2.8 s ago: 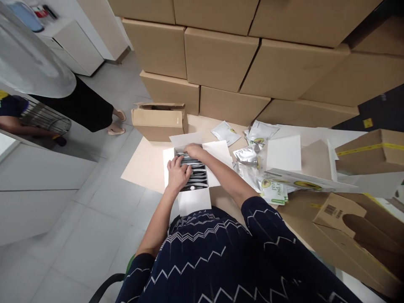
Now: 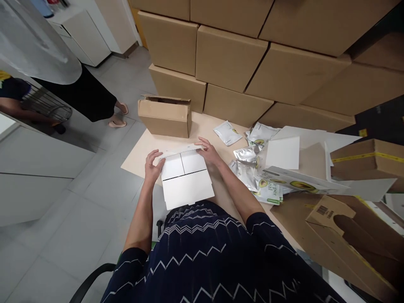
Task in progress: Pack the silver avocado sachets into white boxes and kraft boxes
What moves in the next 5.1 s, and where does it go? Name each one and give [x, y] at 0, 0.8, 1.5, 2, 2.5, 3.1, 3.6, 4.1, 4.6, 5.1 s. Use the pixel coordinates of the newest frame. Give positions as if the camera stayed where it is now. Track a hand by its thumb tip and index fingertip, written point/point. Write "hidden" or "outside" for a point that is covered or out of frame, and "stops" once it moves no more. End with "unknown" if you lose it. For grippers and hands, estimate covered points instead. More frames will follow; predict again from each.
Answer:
white Super Meal box: [184, 170] [181, 164] [180, 160] [158, 137] [158, 135] stops
white Super Meal box: [299, 165] [299, 165] [299, 165] [299, 165] [299, 165] [301, 152] [199, 162] [201, 167] [200, 172] [198, 163]
left hand: [164, 160]/[162, 153] [167, 175]/[165, 162] [168, 166]/[163, 157] [144, 135]/[132, 137] unknown
right hand: [197, 151]/[194, 145] [201, 168]/[196, 157] [191, 167]/[195, 148] [164, 143]/[176, 131] [222, 164]/[223, 156] [296, 170]/[288, 168] [229, 170]/[221, 172] [225, 173]/[219, 175] [217, 170]/[215, 164] [210, 152]/[201, 139]

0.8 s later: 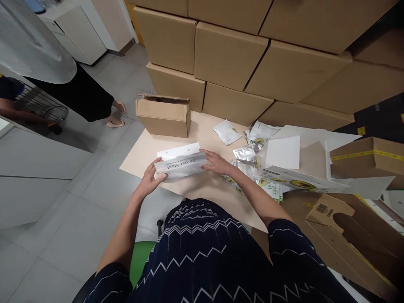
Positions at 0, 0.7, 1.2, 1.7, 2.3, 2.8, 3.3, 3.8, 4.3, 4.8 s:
white Super Meal box: [181, 164] [179, 161] [157, 137] [157, 135] stops
white Super Meal box: [300, 164] [300, 164] [300, 164] [300, 164] [302, 151] [199, 163] [201, 167] [200, 173] [198, 164] [200, 166]
left hand: [167, 176]/[165, 162] [167, 167]/[162, 158] [143, 136]/[130, 138] unknown
right hand: [201, 169]/[196, 157] [191, 168]/[195, 148] [163, 144]/[175, 131] [222, 165]/[223, 156] [297, 170]/[288, 167] [229, 170]/[221, 172] [226, 173]/[219, 175] [217, 170]/[215, 165] [210, 152]/[200, 139] [205, 145]/[204, 143]

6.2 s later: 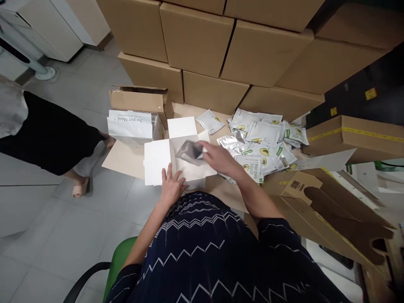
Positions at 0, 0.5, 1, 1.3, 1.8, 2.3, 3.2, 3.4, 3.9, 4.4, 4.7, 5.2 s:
silver avocado sachet: [191, 151] [187, 175] hidden hidden hidden hidden hidden hidden hidden hidden hidden hidden
silver avocado sachet: [225, 163] [225, 163] [225, 163] [225, 163] [232, 148] [218, 132] [191, 174] [191, 173] hidden hidden hidden hidden
silver avocado sachet: [251, 167] [251, 167] [251, 167] [251, 167] [251, 167] [251, 167] [251, 167] [251, 167] [251, 167] [244, 155] [237, 133] [186, 164]
left hand: [187, 184]/[184, 183] [185, 183]/[182, 178] [187, 181]/[189, 176] [187, 181]/[190, 177] [187, 181]/[190, 176] [188, 181]/[191, 177] [189, 179]/[187, 169] [189, 178]/[187, 166] [190, 178]/[189, 169] [189, 179]/[190, 169] [189, 179]/[190, 174] [190, 180]/[191, 174]
right hand: [204, 152]/[198, 145] [185, 174]/[190, 175] [218, 147]/[214, 142] [224, 178]/[224, 162] [233, 160]/[232, 153] [231, 140]/[230, 136] [186, 173]/[186, 173] [189, 170]/[187, 171] [244, 174]/[249, 157] [243, 168]/[245, 166] [245, 142]/[242, 143] [190, 164]/[188, 165]

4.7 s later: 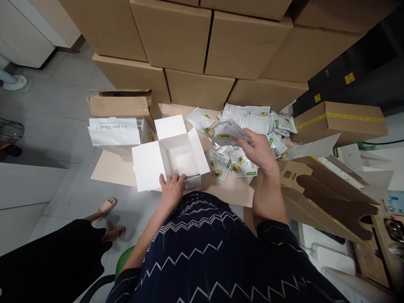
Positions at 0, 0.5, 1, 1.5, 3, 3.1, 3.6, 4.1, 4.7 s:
silver avocado sachet: [225, 132] [175, 171] [187, 174] hidden hidden hidden hidden hidden hidden
silver avocado sachet: [242, 164] [242, 164] [242, 164] [242, 164] [178, 163] [178, 166] [187, 170] hidden hidden
silver avocado sachet: [218, 164] [218, 164] [218, 164] [218, 164] [218, 164] [218, 164] [218, 164] [218, 164] [213, 154]
left hand: [184, 182]/[185, 176] [185, 183]/[185, 176] [184, 179]/[180, 166] [184, 179]/[182, 171] [185, 180]/[183, 172] [185, 180]/[183, 171] [185, 179]/[180, 168] [186, 181]/[184, 170] [185, 180]/[184, 170]
right hand: [234, 139]/[232, 140] [183, 167]/[181, 168] [187, 174]/[185, 175] [226, 144]/[227, 140] [182, 161]/[181, 163] [183, 168]/[184, 168] [181, 172]/[181, 172] [170, 156]/[169, 157] [211, 160]/[215, 157]

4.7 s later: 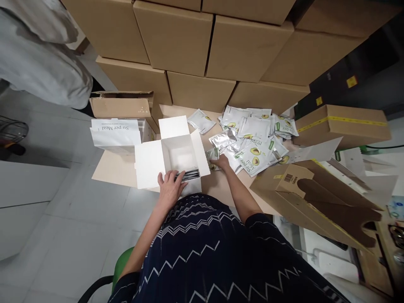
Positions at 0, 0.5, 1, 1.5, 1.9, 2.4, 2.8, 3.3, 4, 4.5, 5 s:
silver avocado sachet: [213, 157] [208, 129] [175, 169] [181, 170] [185, 170] [187, 168] hidden hidden hidden hidden hidden
silver avocado sachet: [220, 141] [220, 141] [220, 141] [220, 141] [220, 141] [220, 141] [220, 141] [205, 146] [178, 156] [185, 166] hidden
right hand: [212, 162]/[215, 159] [217, 133]/[213, 126] [179, 167]/[179, 167] [167, 165]/[176, 168] [176, 172]/[180, 172] [173, 163]/[174, 166] [222, 138]/[227, 134] unknown

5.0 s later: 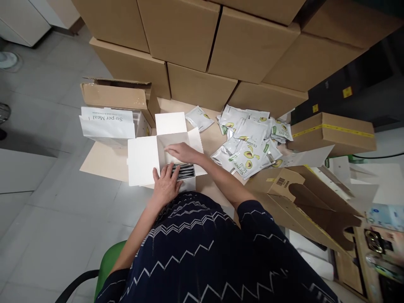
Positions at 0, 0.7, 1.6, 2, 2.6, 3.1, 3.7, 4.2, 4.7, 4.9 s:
silver avocado sachet: [224, 159] [224, 159] [215, 156] [222, 140] [172, 155] [180, 160] hidden hidden hidden hidden
silver avocado sachet: hidden hidden hidden [210, 166] [210, 166] [210, 166] [210, 166] [212, 161] [211, 160] [217, 141]
left hand: [180, 180]/[179, 166] [180, 179]/[180, 167] [180, 179]/[180, 167] [180, 179]/[180, 167] [180, 180]/[180, 167] [170, 165]/[170, 153] [166, 159]/[171, 158] [168, 159]/[171, 158] [168, 160]/[171, 161] [167, 161]/[172, 161]
right hand: [170, 152]/[167, 154] [231, 169]/[236, 154] [224, 170]/[218, 157] [232, 146]/[228, 141] [176, 150]/[173, 153] [176, 158]/[174, 160] [219, 162]/[226, 163] [217, 164]/[221, 163] [216, 161]/[216, 159] [232, 145]/[234, 139]

